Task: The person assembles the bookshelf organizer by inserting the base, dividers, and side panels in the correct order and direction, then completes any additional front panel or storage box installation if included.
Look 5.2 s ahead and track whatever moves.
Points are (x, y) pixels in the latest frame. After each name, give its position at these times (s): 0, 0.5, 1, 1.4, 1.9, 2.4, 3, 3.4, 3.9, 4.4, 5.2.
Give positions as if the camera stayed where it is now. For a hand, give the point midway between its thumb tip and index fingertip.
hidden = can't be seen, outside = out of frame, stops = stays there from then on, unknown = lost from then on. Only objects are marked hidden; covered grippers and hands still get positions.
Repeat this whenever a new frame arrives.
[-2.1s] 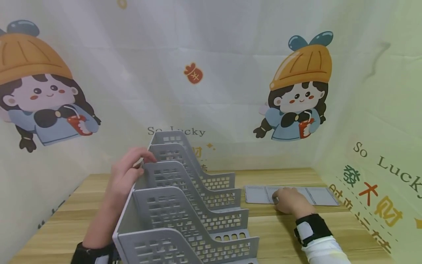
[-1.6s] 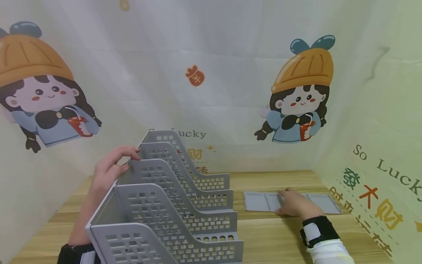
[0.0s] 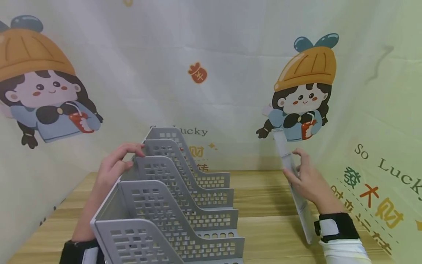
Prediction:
gray plastic file organizer: (169, 202) (169, 202) (169, 202) (168, 202) (169, 203) (169, 202) (177, 200) stops
long gray front panel: (293, 180) (293, 180) (278, 156) (283, 141) (276, 147) (260, 190) (250, 199) (249, 201) stops
left hand: (137, 157) (137, 156) (137, 157) (137, 156) (137, 156) (137, 156) (144, 156) (145, 153) (144, 153) (148, 158) (149, 160)
right hand: (277, 157) (282, 157) (285, 154) (284, 151) (277, 156) (251, 167) (240, 178) (239, 178) (239, 178) (233, 178) (234, 178)

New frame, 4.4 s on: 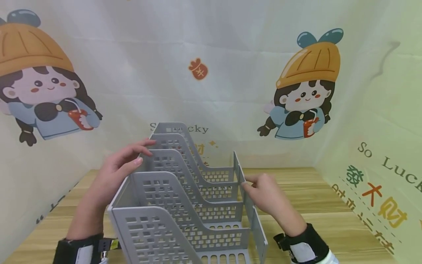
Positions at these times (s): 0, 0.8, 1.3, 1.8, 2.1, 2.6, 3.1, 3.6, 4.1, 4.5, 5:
long gray front panel: (247, 199) (248, 199) (249, 198) (246, 201) (247, 200) (248, 200) (246, 204) (246, 209) (245, 212) stops
right hand: (234, 177) (235, 177) (238, 175) (233, 177) (235, 179) (235, 183) (233, 184) (233, 187) (233, 190) (234, 189) (224, 173)

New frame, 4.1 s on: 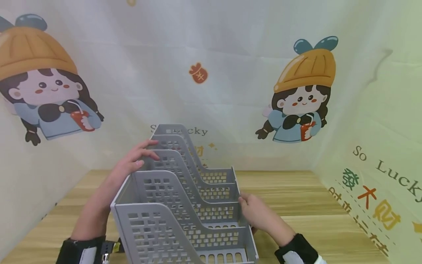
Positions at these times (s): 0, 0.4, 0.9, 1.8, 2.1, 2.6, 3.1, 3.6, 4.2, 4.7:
gray plastic file organizer: (182, 197) (182, 197) (181, 197) (182, 197) (183, 199) (190, 197) (207, 193) (214, 191) (221, 181) (220, 181)
long gray front panel: (243, 213) (242, 214) (243, 214) (243, 215) (243, 216) (246, 220) (253, 236) (222, 245) (222, 229) (221, 229)
left hand: (153, 160) (152, 160) (153, 158) (153, 157) (150, 156) (161, 198) (158, 169) (180, 201) (182, 187) (185, 195)
right hand: (231, 191) (233, 190) (222, 175) (219, 177) (214, 185) (219, 192) (226, 212) (224, 223) (224, 210) (224, 212)

